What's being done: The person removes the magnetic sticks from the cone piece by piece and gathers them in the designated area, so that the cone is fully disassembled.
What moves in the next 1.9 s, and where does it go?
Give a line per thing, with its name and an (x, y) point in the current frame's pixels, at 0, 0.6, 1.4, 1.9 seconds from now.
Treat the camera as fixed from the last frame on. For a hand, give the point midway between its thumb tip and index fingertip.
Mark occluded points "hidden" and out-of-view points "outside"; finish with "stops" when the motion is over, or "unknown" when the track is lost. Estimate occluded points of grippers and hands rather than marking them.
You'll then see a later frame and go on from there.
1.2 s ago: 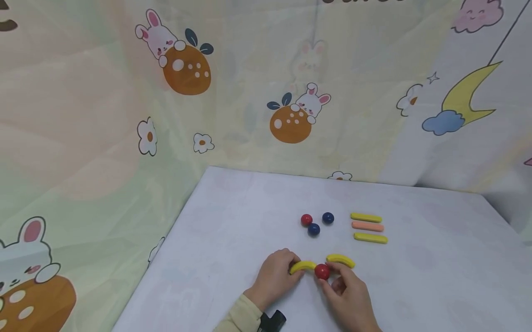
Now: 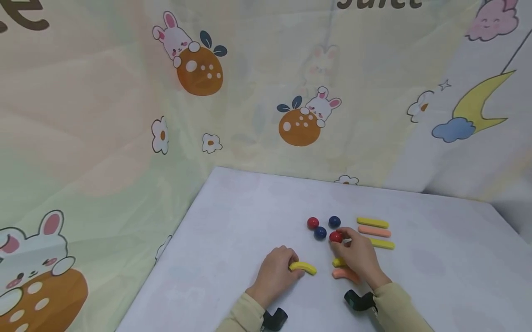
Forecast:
curved yellow magnetic stick: (303, 267) (304, 267) (303, 267) (325, 273)
left hand: (303, 270) (293, 261) (287, 257) (287, 257)
right hand: (337, 239) (337, 235) (313, 272) (335, 278)

